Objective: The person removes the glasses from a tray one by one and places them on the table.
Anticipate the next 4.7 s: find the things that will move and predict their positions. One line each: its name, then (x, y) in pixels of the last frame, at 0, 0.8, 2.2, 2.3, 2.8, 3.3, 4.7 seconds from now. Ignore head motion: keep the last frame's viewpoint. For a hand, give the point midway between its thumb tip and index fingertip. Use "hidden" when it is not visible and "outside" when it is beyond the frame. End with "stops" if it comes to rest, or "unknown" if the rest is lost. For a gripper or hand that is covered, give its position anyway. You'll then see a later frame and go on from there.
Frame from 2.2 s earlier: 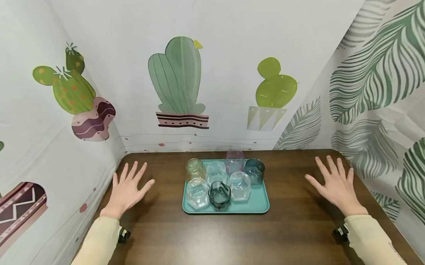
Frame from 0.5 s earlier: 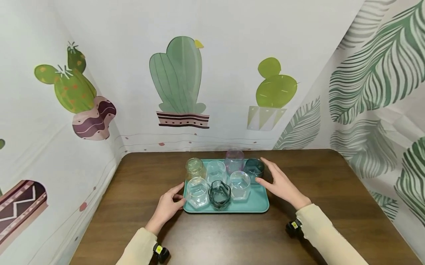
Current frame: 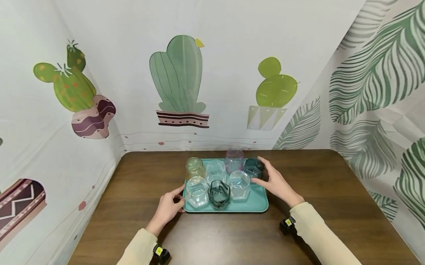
smoky gray faceted glass: (254, 170) (254, 170) (279, 161) (281, 161) (299, 158) (314, 153) (322, 152)
right hand: (256, 168) (256, 168) (282, 159) (285, 159) (304, 155) (320, 150) (329, 148)

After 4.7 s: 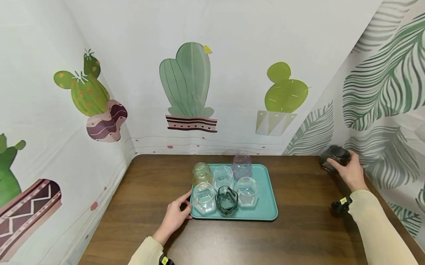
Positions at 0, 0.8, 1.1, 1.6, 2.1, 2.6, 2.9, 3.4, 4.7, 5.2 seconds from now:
right hand: (343, 155) (345, 161) (334, 165) (320, 171) (305, 177) (286, 183) (272, 188) (257, 190) (249, 189) (251, 190)

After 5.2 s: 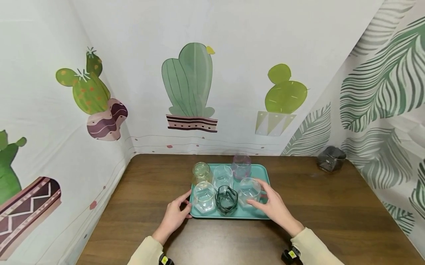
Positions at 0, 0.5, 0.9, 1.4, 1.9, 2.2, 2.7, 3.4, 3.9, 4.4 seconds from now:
clear faceted glass: (249, 192) (260, 192) (273, 187) (290, 182) (301, 176) (306, 172) (311, 165) (309, 162) stops
right hand: (251, 190) (263, 190) (277, 186) (295, 180) (307, 174) (312, 170) (318, 163) (317, 159) stops

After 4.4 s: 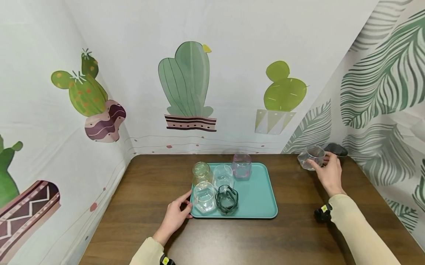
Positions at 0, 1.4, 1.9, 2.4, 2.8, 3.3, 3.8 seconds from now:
right hand: (320, 157) (314, 166) (300, 171) (285, 180) (267, 188) (247, 196) (232, 200)

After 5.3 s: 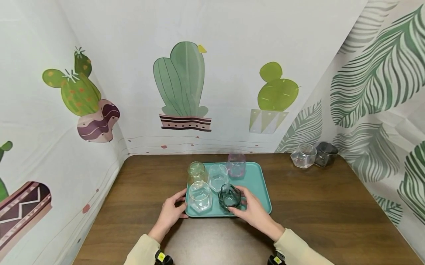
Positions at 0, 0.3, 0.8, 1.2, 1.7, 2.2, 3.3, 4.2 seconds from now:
dark green twisted glass: (230, 197) (237, 197) (249, 194) (258, 188) (269, 179) (279, 169) (282, 159) (283, 159)
right hand: (232, 198) (239, 198) (253, 196) (262, 190) (275, 178) (285, 167) (288, 158) (290, 158)

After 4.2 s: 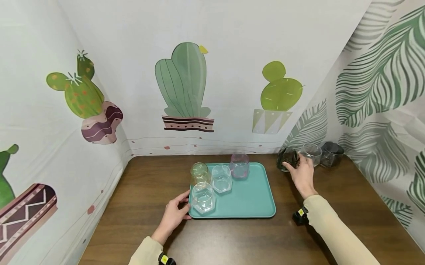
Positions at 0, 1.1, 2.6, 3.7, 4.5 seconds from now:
purple glass: (240, 166) (240, 166) (240, 166) (241, 166) (247, 172)
right hand: (294, 159) (298, 159) (248, 166) (241, 162) (247, 167)

